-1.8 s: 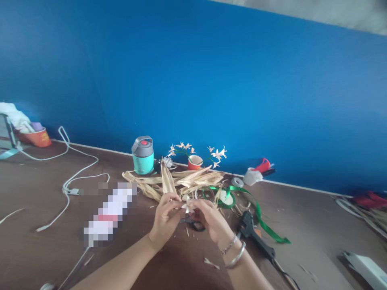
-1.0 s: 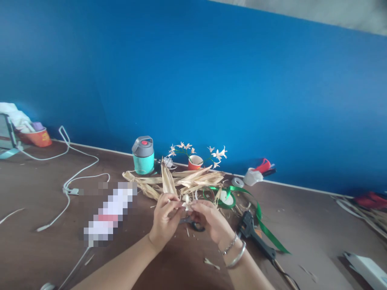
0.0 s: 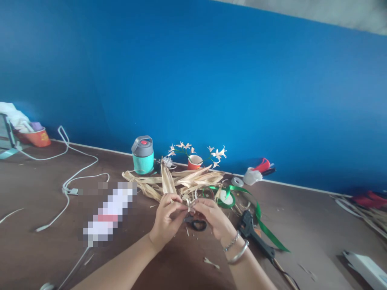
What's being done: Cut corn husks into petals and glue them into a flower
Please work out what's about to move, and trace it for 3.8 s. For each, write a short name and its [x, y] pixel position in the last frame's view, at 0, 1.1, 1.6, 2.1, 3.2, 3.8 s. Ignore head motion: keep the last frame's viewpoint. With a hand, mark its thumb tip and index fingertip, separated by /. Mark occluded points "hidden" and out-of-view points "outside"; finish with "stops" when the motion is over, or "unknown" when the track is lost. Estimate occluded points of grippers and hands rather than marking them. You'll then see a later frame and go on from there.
left hand: [186, 209]/[187, 211] [188, 211]/[191, 213] [191, 214]/[192, 217] [185, 207]/[186, 208] [180, 204]/[181, 206] [178, 204]/[179, 205]
right hand: [193, 207]/[193, 213] [194, 209]/[193, 214] [192, 208]/[194, 213] [192, 207]/[192, 214] [185, 211]/[186, 217] [181, 212]/[183, 214]

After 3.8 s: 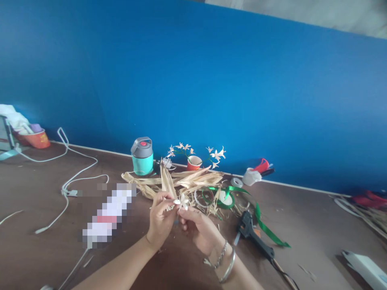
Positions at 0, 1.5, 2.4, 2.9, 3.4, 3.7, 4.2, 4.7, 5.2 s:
small corn husk flower: [183, 203] [189, 209] [184, 205] [183, 204] [184, 206] [185, 209] [187, 204] [182, 204] [184, 205]
left hand: [177, 205]/[178, 206] [190, 211]/[190, 214] [179, 205]/[182, 207] [180, 205]/[181, 209] [181, 206]/[182, 210] [185, 209]/[184, 215] [184, 207]/[185, 205] [180, 203]/[180, 206] [183, 205]/[181, 208]
right hand: [180, 213]/[182, 215] [194, 202]/[198, 209] [189, 202]/[193, 211] [194, 198]/[195, 204] [192, 199]/[191, 205] [189, 200]/[192, 208] [192, 199]/[193, 204] [190, 205]/[188, 204] [188, 203]/[190, 209]

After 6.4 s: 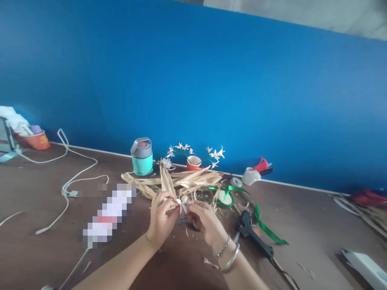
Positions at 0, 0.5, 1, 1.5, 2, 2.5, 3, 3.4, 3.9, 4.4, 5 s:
small corn husk flower: [183, 204] [182, 205] [183, 206] [178, 202] [185, 196] [189, 198] [188, 197] [187, 198] [188, 199] [189, 201] [198, 197]
left hand: [177, 203]/[179, 207] [178, 204]/[180, 208] [181, 206]/[180, 209] [176, 202]/[176, 205] [182, 196]/[182, 199] [185, 199]/[187, 200] [183, 198]/[184, 199] [183, 198]/[184, 200] [183, 199]/[185, 200] [185, 200]/[187, 202] [190, 208]/[187, 210]
right hand: [186, 206]/[186, 209] [190, 201]/[188, 206] [189, 200]/[190, 206] [180, 210]/[180, 216] [192, 200]/[189, 206] [196, 196]/[197, 202] [194, 198]/[197, 203] [193, 198]/[196, 204] [194, 199]/[196, 204] [195, 200]/[197, 203] [204, 196]/[204, 201]

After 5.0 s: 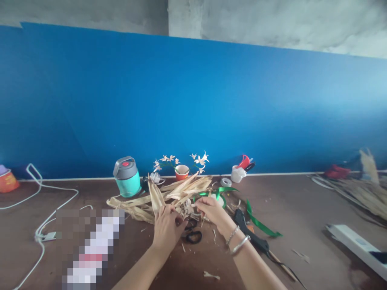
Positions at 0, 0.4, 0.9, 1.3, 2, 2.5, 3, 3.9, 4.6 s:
small corn husk flower: [189, 206] [193, 201] [190, 205] [188, 209] [190, 214] stops
broad pointed corn husk: [156, 197] [156, 197] [156, 197] [156, 197] [156, 197] [156, 197] [158, 203] [157, 192] [140, 189]
black-handled scissors: [187, 234] [187, 234] [187, 234] [187, 234] [187, 234] [187, 234] [187, 234] [187, 234] [183, 244]
left hand: [184, 220]/[182, 223] [177, 210]/[178, 212] [173, 208]/[176, 208] [175, 210]/[177, 211] [174, 216]/[178, 216] [164, 207]/[170, 205] [154, 200]/[157, 197] [160, 193]/[159, 191] [154, 188]/[151, 183]
right hand: [195, 204]/[196, 209] [197, 200]/[200, 204] [194, 201]/[196, 206] [192, 211]/[189, 214] [218, 216]/[215, 217] [216, 220]/[212, 219] unknown

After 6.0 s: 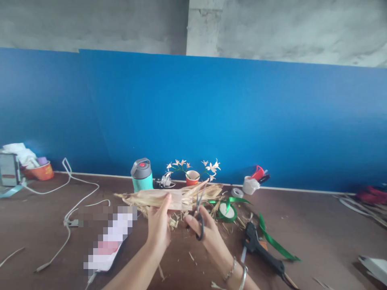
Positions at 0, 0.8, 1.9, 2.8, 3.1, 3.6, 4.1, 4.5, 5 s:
broad pointed corn husk: [154, 198] [172, 193] [159, 177] [169, 180] [168, 180] [170, 180] [173, 179] [176, 177] [180, 178]
black-handled scissors: [199, 217] [204, 212] [193, 220] stops
left hand: [171, 194]/[171, 192] [194, 213]/[190, 201] [174, 191]/[174, 195] [181, 197]/[182, 200] [180, 197]/[180, 200] [180, 195]/[180, 202] [181, 198]/[183, 204] [181, 197]/[180, 206] [181, 199]/[179, 211]
right hand: [188, 217]/[190, 214] [191, 216]/[198, 210] [186, 225]/[188, 222] [183, 228]/[184, 226] stops

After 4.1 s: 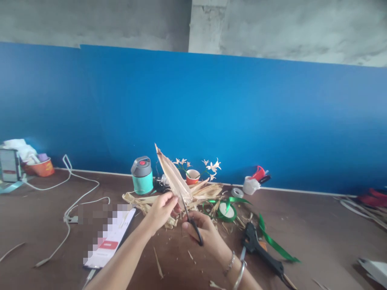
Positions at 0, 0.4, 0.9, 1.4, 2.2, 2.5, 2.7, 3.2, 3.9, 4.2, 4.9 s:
broad pointed corn husk: [174, 177] [176, 176] [181, 177] [183, 179] [172, 175] [170, 175] [167, 176] [171, 174] stops
left hand: [181, 197]/[183, 203] [181, 195]/[180, 205] [181, 198]/[179, 209] [180, 201]/[176, 212] [178, 194]/[178, 202] stops
right hand: [182, 227]/[183, 224] [182, 228]/[184, 224] [183, 229]/[185, 225] [185, 233]/[186, 228] [184, 234]/[184, 223] [187, 229]/[185, 220] [188, 227]/[187, 222] [190, 229]/[187, 222] stops

